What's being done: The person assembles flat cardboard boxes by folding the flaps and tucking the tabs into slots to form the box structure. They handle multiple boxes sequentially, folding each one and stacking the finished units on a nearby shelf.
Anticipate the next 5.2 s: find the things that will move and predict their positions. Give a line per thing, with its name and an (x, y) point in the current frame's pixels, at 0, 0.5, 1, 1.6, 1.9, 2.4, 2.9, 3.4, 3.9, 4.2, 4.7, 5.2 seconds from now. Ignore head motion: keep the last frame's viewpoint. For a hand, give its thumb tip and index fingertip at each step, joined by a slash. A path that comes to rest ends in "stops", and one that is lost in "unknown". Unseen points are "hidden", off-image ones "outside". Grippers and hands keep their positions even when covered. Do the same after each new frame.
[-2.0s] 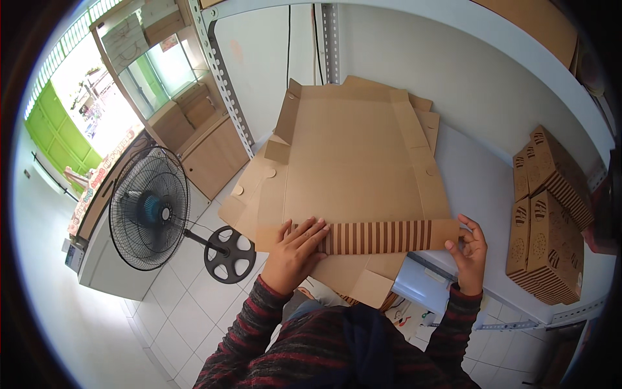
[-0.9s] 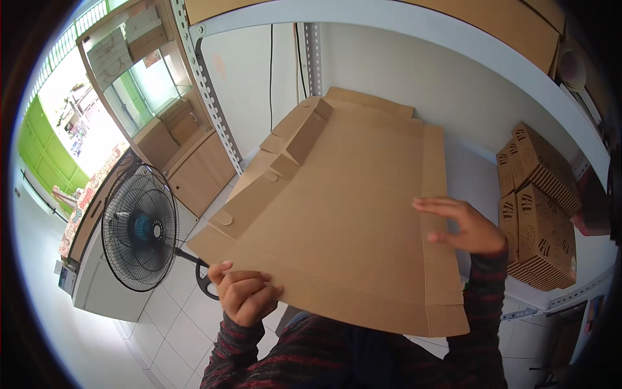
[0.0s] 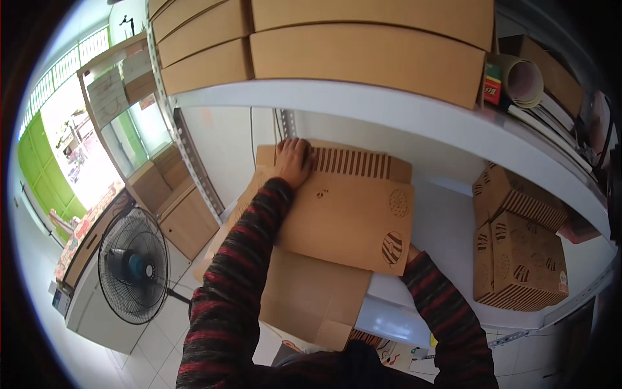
brown cardboard box blank with striped flap: (335, 224) (346, 238) (328, 248) (311, 256) (342, 231) (340, 233) (328, 226) (329, 221) (328, 225) (331, 220) (331, 233) (328, 231)
left hand: (316, 154)/(310, 147) (327, 176)/(320, 171) (261, 189)/(244, 179) (251, 335)/(235, 337) (249, 293)/(248, 286) (276, 311)/(277, 299) (264, 294)/(260, 289) (258, 294)/(260, 290) (255, 289)/(257, 286) (257, 293)/(258, 286) (249, 295)/(251, 290) (246, 303)/(246, 296)
right hand: (368, 233)/(356, 228) (369, 242)/(358, 235) (367, 236)/(361, 228) (402, 213)/(408, 195) (447, 194)/(450, 182) (441, 218)/(454, 204) (340, 290)/(338, 278) (334, 259)/(338, 246) (348, 277)/(354, 272) (340, 254)/(349, 249) (345, 293)/(350, 286) (381, 270)/(380, 259)

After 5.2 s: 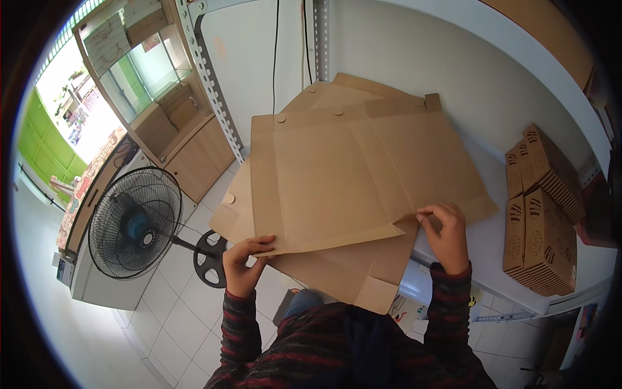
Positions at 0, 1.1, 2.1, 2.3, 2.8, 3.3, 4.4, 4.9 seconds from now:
left hand: (268, 256)/(269, 248) (311, 265)/(320, 254) (319, 280)/(323, 260) (324, 285)/(324, 264) (313, 263)/(313, 260) (314, 265)/(303, 258) (361, 257)/(369, 251) (367, 248)/(367, 231)
right hand: (421, 224)/(421, 212) (337, 277)/(330, 268) (336, 271)/(333, 259) (336, 271)/(336, 255) (331, 262)/(338, 259) (337, 262)/(338, 257) (418, 231)/(423, 226) (384, 247)/(387, 238)

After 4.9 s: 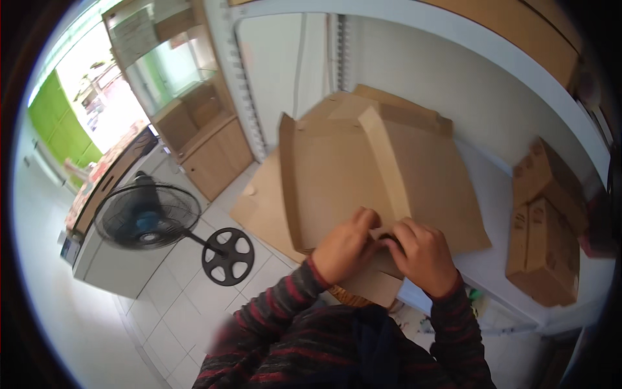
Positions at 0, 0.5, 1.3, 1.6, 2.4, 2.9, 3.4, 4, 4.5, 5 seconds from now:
brown cardboard box blank with striped flap: (377, 177) (374, 176) (371, 179) (369, 179) (361, 177) (363, 177) (365, 177) (373, 179) (381, 178) (394, 187)
left hand: (378, 243)/(380, 227) (392, 237)/(391, 233) (384, 237)/(388, 226) (388, 235)/(390, 226) (383, 238)/(385, 231) (383, 243)/(383, 238) (383, 241)/(384, 234) (382, 240)/(381, 228) (279, 187)/(267, 171) (317, 222)/(301, 184)
right hand: (395, 242)/(398, 233) (409, 240)/(407, 237) (399, 246)/(400, 244) (400, 247)/(400, 242) (400, 245)/(398, 237) (403, 243)/(402, 233) (402, 247)/(400, 234) (408, 251)/(407, 230) (446, 248)/(445, 226) (477, 236)/(480, 214)

